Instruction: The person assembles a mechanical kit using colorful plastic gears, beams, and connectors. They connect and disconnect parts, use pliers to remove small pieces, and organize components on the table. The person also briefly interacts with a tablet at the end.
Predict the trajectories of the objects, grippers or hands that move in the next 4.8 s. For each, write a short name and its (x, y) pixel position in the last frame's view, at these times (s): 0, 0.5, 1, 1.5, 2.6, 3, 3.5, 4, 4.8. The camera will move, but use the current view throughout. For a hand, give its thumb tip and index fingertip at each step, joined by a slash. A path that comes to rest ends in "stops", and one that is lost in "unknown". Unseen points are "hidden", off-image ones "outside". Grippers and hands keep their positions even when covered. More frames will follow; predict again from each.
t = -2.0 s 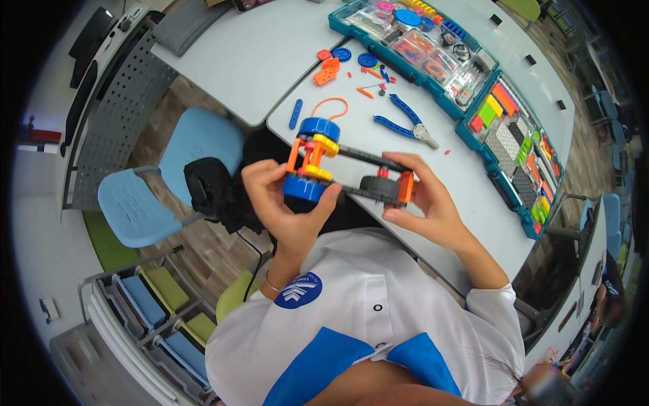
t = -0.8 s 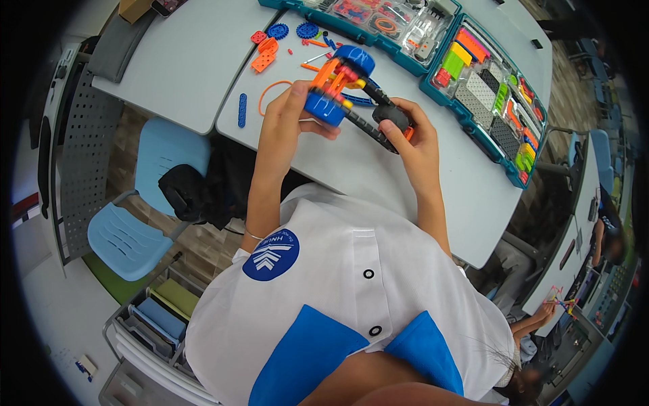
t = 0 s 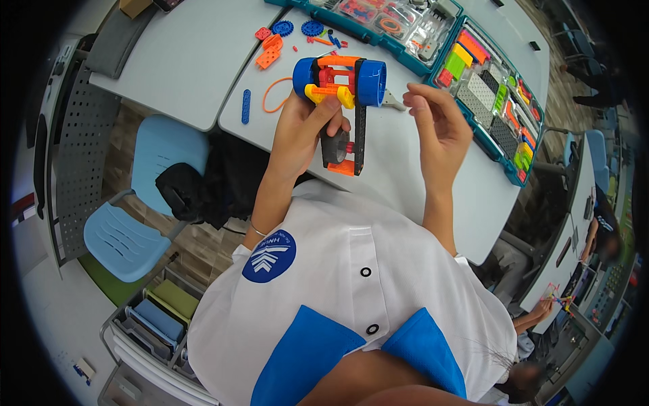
toy vehicle chassis with black wheel: (342, 114) (336, 124) (333, 118) (357, 119) (308, 110) (281, 108) (270, 115) (258, 112) (279, 114)
blue plastic wheel: (371, 82) (374, 103) (374, 107) (400, 113) (341, 80) (303, 72) (293, 78) (275, 73) (305, 80)
blue plastic wheel: (305, 77) (312, 86) (311, 90) (342, 82) (282, 70) (247, 73) (238, 82) (223, 84) (252, 81)
blue-handled pliers: (390, 99) (390, 99) (390, 99) (390, 99) (390, 99) (390, 99) (381, 84) (376, 84) (373, 83)
long black perforated beam: (361, 122) (352, 134) (344, 140) (357, 138) (322, 115) (292, 110) (284, 116) (271, 113) (294, 116)
short yellow beam: (346, 96) (353, 114) (354, 122) (380, 123) (314, 87) (277, 83) (267, 91) (249, 87) (281, 89)
small black spacer ring: hidden hidden hidden hidden (412, 123) (405, 118) (405, 118) (405, 118) (391, 98)
left hand: (334, 96)/(336, 82) (344, 106)/(332, 87) (346, 112)/(323, 82) (371, 114)/(346, 73) (307, 81)/(305, 87) (270, 80)/(272, 83) (260, 90)/(263, 91) (246, 87)/(250, 89) (275, 88)/(275, 88)
right hand: (410, 100)/(410, 88) (381, 112)/(385, 102) (376, 116)/(372, 106) (398, 119)/(386, 113) (408, 130)/(412, 120) (392, 111)/(397, 94) (410, 86)/(406, 74) (397, 87)/(395, 83) (392, 104)/(392, 98)

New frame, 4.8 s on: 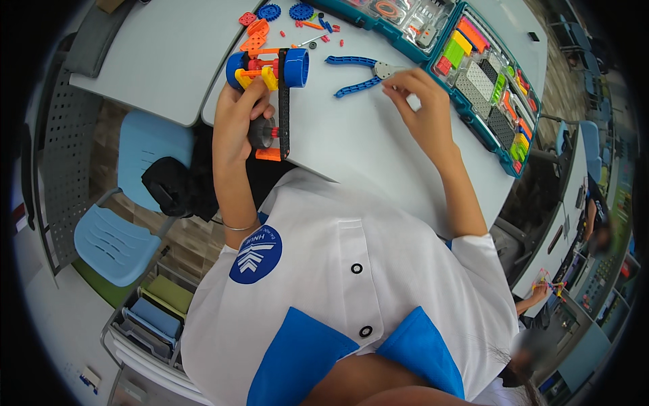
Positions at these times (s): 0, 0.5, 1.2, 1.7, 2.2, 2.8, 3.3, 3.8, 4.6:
toy vehicle chassis with black wheel: (268, 105) (299, 108) (258, 98) (292, 109) (374, 136) (375, 154) (395, 140) (401, 136) (409, 134)
blue plastic wheel: (296, 67) (336, 75) (321, 89) (309, 97) (309, 97) (309, 97) (309, 97) (309, 97) hidden
blue plastic wheel: (237, 70) (272, 69) (208, 74) (251, 68) (370, 88) (372, 111) (388, 102) (394, 100) (315, 83)
long black perforated beam: (284, 106) (317, 110) (270, 92) (308, 105) (350, 132) (387, 160) (401, 155) (407, 153) (415, 151)
short yellow beam: (269, 77) (315, 83) (244, 65) (299, 79) hidden hidden hidden hidden hidden
small black spacer ring: (387, 86) (366, 49) (354, 46) stops
left hand: (262, 76)/(263, 76) (302, 91)/(296, 73) (221, 65)/(239, 69) (265, 67)/(280, 77) (354, 97)/(352, 72) (362, 116)/(367, 104) (342, 105)/(339, 93) (333, 41)/(327, 33) (335, 97)/(330, 61)
right hand: (388, 92)/(389, 86) (361, 47)/(362, 36) (312, 111)/(312, 72) (337, 77)/(338, 27) (387, 98)/(380, 65) (381, 119)/(378, 97) (390, 121)/(407, 90) (396, 114)/(413, 87) (405, 119)/(423, 88)

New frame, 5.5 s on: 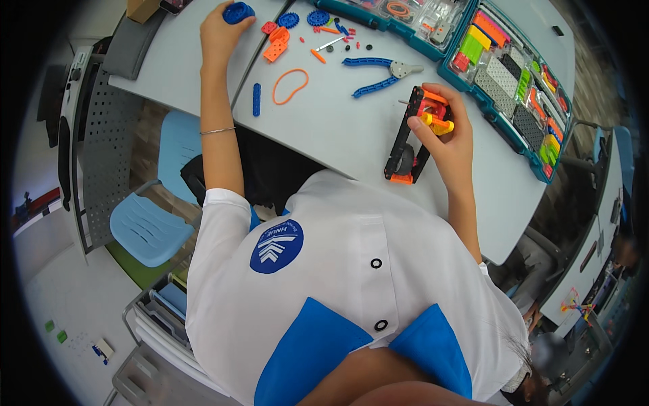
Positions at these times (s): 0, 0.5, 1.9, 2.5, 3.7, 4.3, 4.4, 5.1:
toy vehicle chassis with black wheel: (417, 136) (417, 132) (393, 131) (391, 131) (371, 149) (345, 154) (342, 153) (363, 134)
blue plastic wheel: (237, 13) (264, 11) (264, 11) (264, 11) hidden hidden hidden hidden
long black perforated beam: (425, 152) (424, 146) (398, 147) (398, 143) (375, 159) (353, 164) (350, 160) (370, 146)
short yellow beam: hidden (445, 125) hidden hidden (405, 142) (378, 143) (373, 136) (389, 136)
short orange rod: hidden hidden (428, 120) (417, 108) (407, 124) (335, 56) stops
left hand: (251, 18)/(232, 2) (263, 9)/outside (417, 123)/(412, 106) (410, 119)/(405, 106) (403, 137)/(390, 125) (363, 143)/(372, 121) (358, 137)/(369, 110) (375, 124)/(371, 95)
right hand: (409, 120)/(425, 89) (411, 122)/(430, 85) (418, 120)/(420, 108) (418, 113)/(417, 109) (409, 133)/(410, 125) (334, 57)/(340, 53) (337, 55)/(341, 51) (385, 111)/(382, 95)

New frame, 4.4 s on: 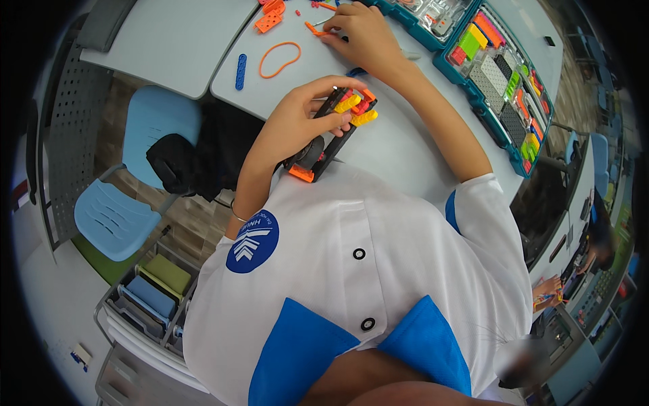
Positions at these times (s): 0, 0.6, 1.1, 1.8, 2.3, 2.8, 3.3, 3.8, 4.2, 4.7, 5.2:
toy vehicle chassis with black wheel: (331, 135) (359, 114) (360, 111) (354, 103) (348, 98) (377, 51) (381, 56) (379, 58) (375, 56) (387, 74) (371, 88)
long black perforated beam: (339, 142) (364, 128) (354, 131) (365, 106) (359, 100) (395, 50) (396, 59) (395, 58) (394, 56) (400, 80) (376, 82)
short yellow beam: (365, 118) (384, 119) (380, 126) (355, 78) (357, 75) (401, 25) (411, 36) (404, 35) (398, 32) (393, 62) (354, 81)
left hand: (349, 118)/(361, 91) (371, 105)/(367, 75) (377, 89)/(367, 81) (323, 49)/(338, 67) (322, 44)/(334, 57) (359, 67)/(355, 80) (378, 82)/(361, 75) (375, 82)/(357, 81) (369, 77)/(353, 76) (369, 87)/(363, 66) (316, 37)/(347, 39)
right hand: (329, 33)/(334, 29) (383, 93)/(378, 76) (381, 100)/(373, 84) (362, 116)/(353, 99) (352, 113)/(345, 97) (372, 92)/(371, 91) (370, 94)/(365, 90) (371, 94)/(362, 87) (374, 97)/(364, 90) (388, 79)/(381, 67) (364, 93)/(376, 90)

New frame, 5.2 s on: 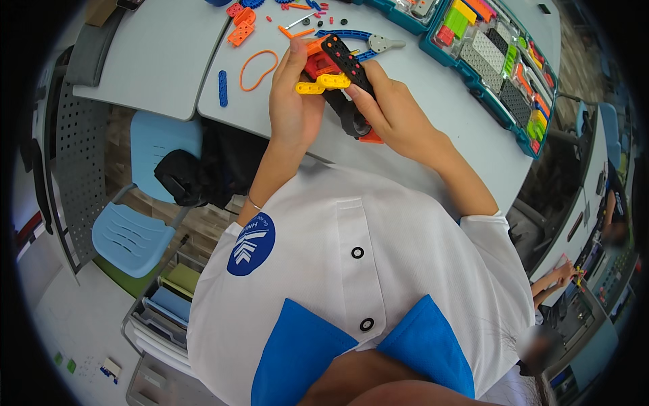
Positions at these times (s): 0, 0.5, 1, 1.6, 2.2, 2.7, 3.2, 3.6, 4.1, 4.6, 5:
toy vehicle chassis with black wheel: (345, 89) (347, 93) (351, 99) (353, 99) (360, 105) (362, 107) (351, 121) (328, 113) stops
long black perforated beam: (357, 78) (366, 89) (373, 87) (375, 87) (381, 91) (389, 84) (413, 68) (402, 71) (442, 56) (413, 64) (394, 69)
short yellow beam: (334, 81) (336, 88) (341, 91) (346, 89) (355, 93) (369, 83) (394, 55) (377, 61) (434, 29) (398, 46) (366, 61)
red connector block: hidden hidden hidden hidden hidden (359, 65) (385, 40) (372, 46) (423, 10) (389, 30) (364, 42)
short orange rod: hidden hidden hidden hidden hidden hidden (369, 38) (358, 43) (317, 56) (305, 34) (311, 33)
left hand: (286, 43)/(320, 38) (300, 44)/(330, 41) (328, 59)/(335, 48) (329, 62)/(338, 48) (325, 64)/(342, 48) (323, 65)/(339, 53) (325, 66)/(327, 73) (309, 65)/(300, 60) (321, 68)/(325, 68) (308, 39)/(306, 20) (375, 59)/(373, 41)
right hand: (346, 92)/(360, 85) (363, 88)/(361, 100) (366, 86)/(370, 100) (374, 83)/(368, 99) (382, 82)/(375, 105) (391, 80)/(383, 100) (417, 54)/(412, 80) (402, 58)/(397, 81) (443, 34)/(428, 60) (416, 41)/(404, 70) (389, 55)/(387, 78)

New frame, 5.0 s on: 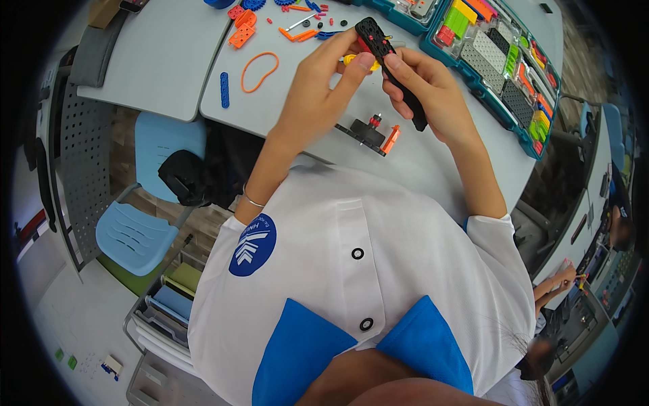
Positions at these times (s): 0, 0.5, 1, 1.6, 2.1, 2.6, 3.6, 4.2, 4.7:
long black perforated beam: (393, 70) (385, 68) (410, 61) (392, 69) (390, 86) (388, 88) (407, 68) (398, 78) (413, 68)
short yellow beam: (360, 63) (351, 65) (305, 49) (289, 50) stops
red connector block: (363, 44) hidden hidden hidden (355, 59) (352, 60) (321, 54) (315, 50) (315, 50)
left hand: (373, 61)/(372, 42) (359, 57)/(372, 70) (306, 46)/(305, 41) (298, 45)/(287, 39) (371, 71)/(370, 46) (366, 69)/(367, 50) (328, 56)/(325, 39) (355, 64)/(366, 65) (296, 19)/(292, 15)
right hand: (388, 56)/(386, 80) (383, 64)/(375, 78) (403, 53)/(399, 69) (384, 62)/(390, 81) (385, 68)/(391, 100) (386, 67)/(392, 103) (404, 50)/(399, 76) (398, 56)/(401, 87) (409, 51)/(405, 77)

